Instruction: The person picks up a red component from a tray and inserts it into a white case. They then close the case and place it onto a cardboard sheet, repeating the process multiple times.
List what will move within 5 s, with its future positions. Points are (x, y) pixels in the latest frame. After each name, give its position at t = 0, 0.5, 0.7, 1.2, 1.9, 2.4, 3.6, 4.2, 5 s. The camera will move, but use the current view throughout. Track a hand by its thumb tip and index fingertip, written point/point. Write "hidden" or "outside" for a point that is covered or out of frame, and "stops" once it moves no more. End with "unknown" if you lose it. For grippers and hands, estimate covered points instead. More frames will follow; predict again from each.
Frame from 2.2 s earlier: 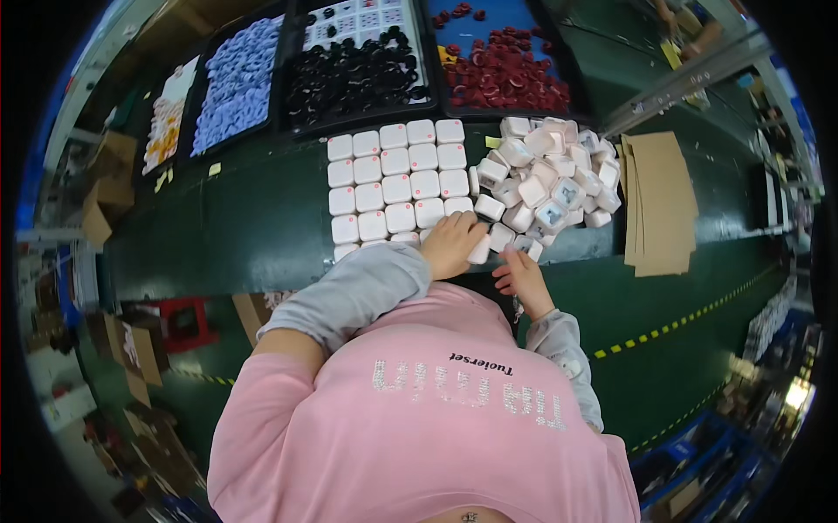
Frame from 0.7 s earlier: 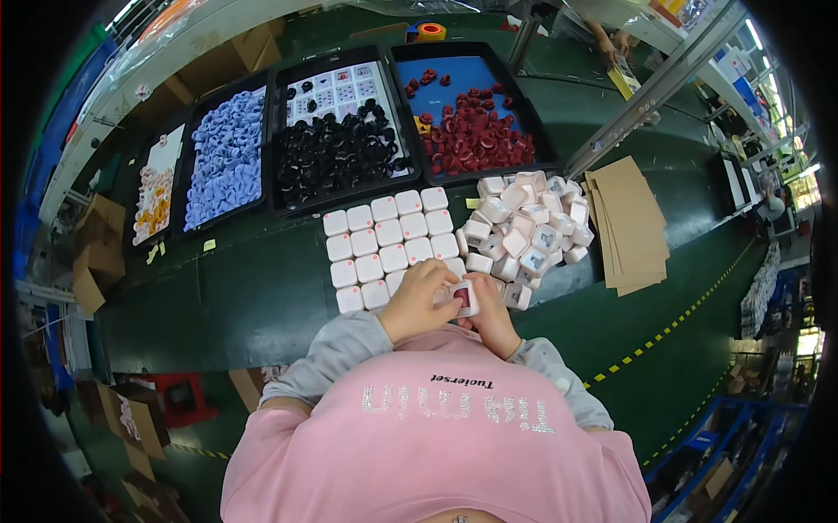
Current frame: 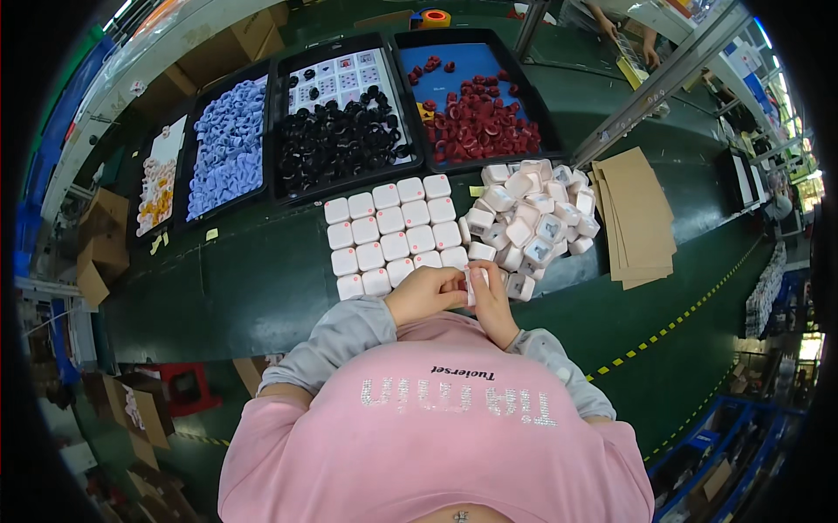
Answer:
white square case: (471, 284) (493, 269) (521, 225) (527, 220) stops
white square case: (454, 258) (454, 258) (454, 258) (455, 259) (483, 264) (476, 273) (492, 266) (492, 240) hidden
red component: (462, 282) (479, 261) hidden hidden hidden hidden hidden hidden hidden
left hand: (465, 299)/(460, 289) (475, 274)/(474, 261) (485, 169)/(473, 146) (453, 273)/(454, 251) (473, 283)/(481, 245) (473, 284)/(483, 259) (481, 287)/(475, 273) (448, 246)/(446, 230) (448, 250)/(462, 220)
right hand: (476, 270)/(469, 267) (511, 254)/(483, 258) (543, 221)/(523, 217) (500, 266)/(508, 250) (493, 259)/(491, 241) (480, 270)/(483, 254) (505, 251)/(481, 252) (493, 250)/(506, 227) (482, 251)/(490, 237)

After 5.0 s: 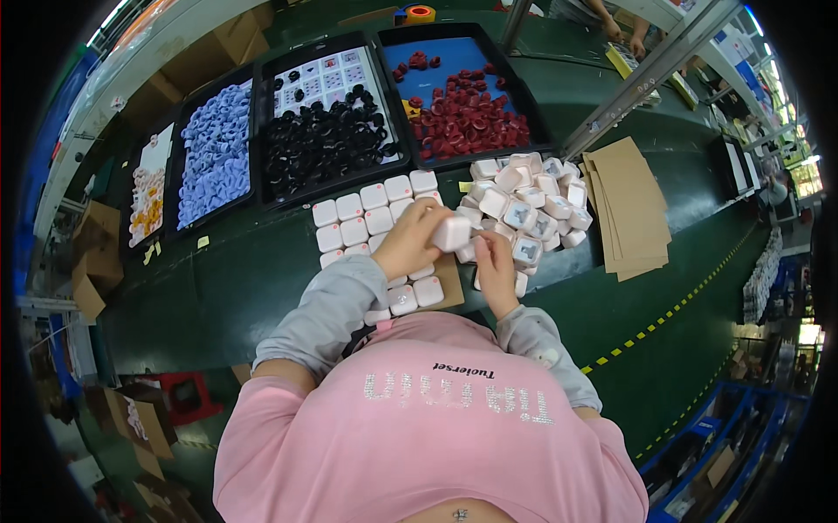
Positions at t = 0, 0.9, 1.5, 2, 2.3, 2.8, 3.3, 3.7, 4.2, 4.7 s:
white square case: (450, 233) (478, 252) (500, 242) (538, 211) (529, 202) (529, 186) hidden hidden hidden hidden
white square case: (429, 200) (429, 200) (429, 200) (429, 200) (429, 200) (429, 200) (444, 196) (473, 220) (491, 242) (505, 258)
red component: hidden (479, 249) (493, 248) (526, 219) (517, 211) hidden hidden hidden hidden hidden
red component: hidden hidden hidden hidden hidden hidden hidden hidden (489, 241) (498, 260)
left hand: (438, 248)/(450, 217) (434, 250)/(447, 233) (492, 256)/(487, 244) (539, 233)/(522, 223) (524, 226)/(512, 213) (453, 171)/(444, 166) (447, 210)/(440, 184) (463, 236)/(460, 199) (462, 242)/(471, 220) (503, 273)/(493, 260)
right hand: (473, 248)/(480, 233) (507, 232)/(476, 239) (511, 221)/(485, 233) (542, 195)/(517, 202) (532, 185)/(508, 194) (526, 188)/(530, 178) (498, 205)/(496, 193) (479, 219)/(474, 195) (505, 224)/(483, 221) (513, 233)/(494, 230)

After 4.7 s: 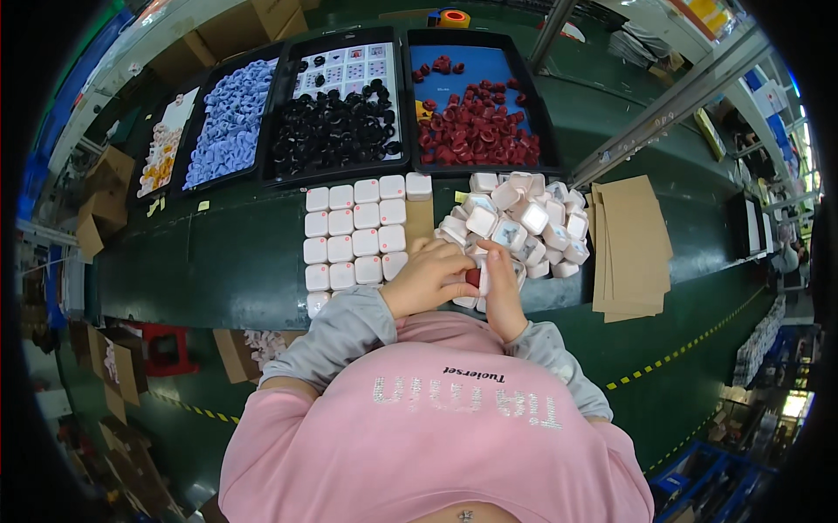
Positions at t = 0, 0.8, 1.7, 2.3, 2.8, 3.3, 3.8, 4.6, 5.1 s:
white square case: (481, 276) (501, 210) hidden hidden hidden hidden hidden hidden hidden
white square case: (419, 186) hidden (446, 202) (479, 248) (479, 239) (485, 243) (493, 241) (523, 234) (565, 210)
red component: (473, 277) (468, 179) hidden hidden hidden hidden hidden hidden hidden
red component: hidden hidden hidden hidden hidden hidden (485, 238) (495, 221) hidden
left hand: (474, 291)/(467, 276) (466, 194)/(456, 180) (449, 223)/(445, 185) (472, 277)/(492, 230) (481, 255)/(481, 218) (473, 256)/(476, 231) (483, 251)/(482, 234) (489, 238)/(483, 221) (412, 193)/(390, 191)
right hand: (494, 253)/(477, 246) (512, 199)/(502, 197) (487, 198)/(482, 194) (499, 211)/(465, 225) (478, 239)/(487, 216) (483, 243)/(485, 227) (516, 225)/(492, 217) (548, 220)/(519, 217) (567, 212)/(578, 201)

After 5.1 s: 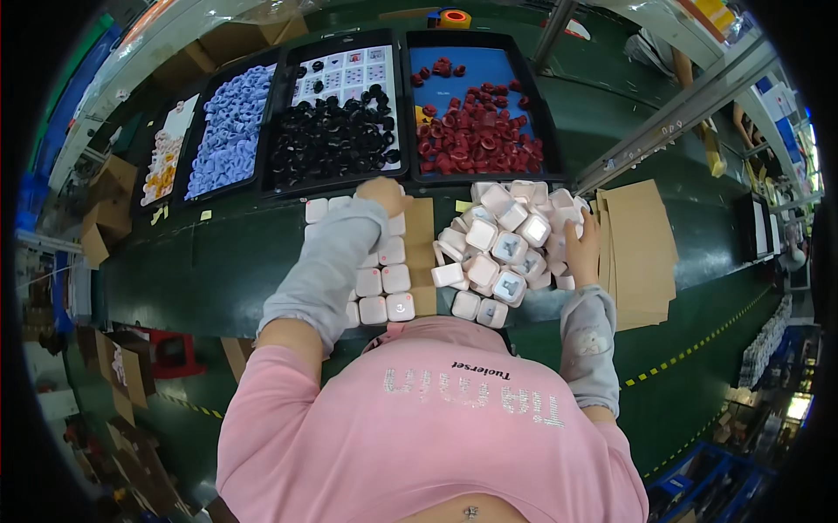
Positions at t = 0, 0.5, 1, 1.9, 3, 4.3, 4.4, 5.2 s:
white square case: (396, 197) (402, 196) (484, 251) (489, 264) (504, 250) (584, 213) (584, 213) hidden
white square case: (363, 198) (362, 194) (367, 198) (367, 198) (367, 198) hidden hidden (487, 238)
left hand: (411, 202)/(390, 200) (419, 208)/(401, 188) (475, 261)/(482, 223) (461, 254)/(470, 238) (491, 263)/(491, 250) (425, 170)/(407, 169) (411, 178)/(392, 178) (477, 260)/(485, 211)
right hand: (570, 222)/(582, 209) (500, 238)/(506, 214) (489, 244)/(490, 219) (515, 240)/(494, 239) (522, 224)/(494, 225) (585, 231)/(590, 223) (583, 232)/(590, 222) (512, 222)/(482, 211)

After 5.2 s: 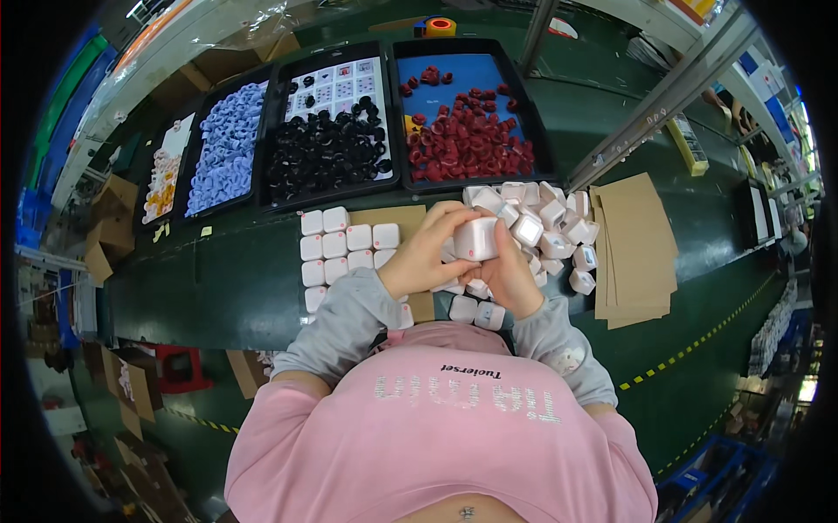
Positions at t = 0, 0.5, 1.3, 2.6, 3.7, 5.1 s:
white square case: (477, 239) (480, 240) (484, 263) (490, 267) (537, 203) hidden
left hand: (469, 262)/(474, 213) (476, 264)/(478, 208) (453, 267)/(471, 244) (486, 285)/(477, 271) (403, 242)/(404, 229) (421, 305)/(429, 297)
right hand: (501, 222)/(473, 214) (500, 230)/(486, 209) (510, 242)/(492, 232) (509, 245)/(481, 244) (524, 224)/(528, 199) outside

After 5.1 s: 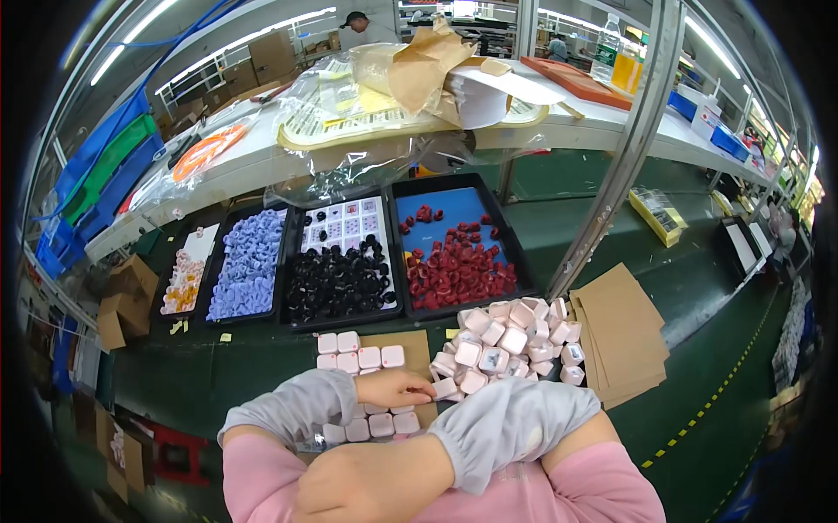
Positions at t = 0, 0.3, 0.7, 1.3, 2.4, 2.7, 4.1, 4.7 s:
white square case: (406, 422) (406, 422) (408, 418) (403, 406) (474, 381) (491, 380) (494, 351) (475, 341)
white square case: (400, 392) (400, 392) (400, 392) (398, 377) (396, 374) (396, 374) hidden (409, 379)
red component: hidden hidden hidden hidden hidden (492, 379) (472, 292) hidden
left hand: (426, 401)/(433, 396) (405, 389)/(410, 386) (405, 433)/(413, 415) (400, 402)/(403, 386) (468, 393)/(475, 365) (460, 380)/(468, 365) (456, 314)/(451, 288) (415, 389)/(409, 364)
right hand: outside (409, 436)/(395, 435) (489, 412)/(485, 410) (455, 412)/(450, 410) (471, 379)/(476, 357) (509, 366)/(491, 361) (498, 350)/(497, 337) (474, 364)/(474, 344)

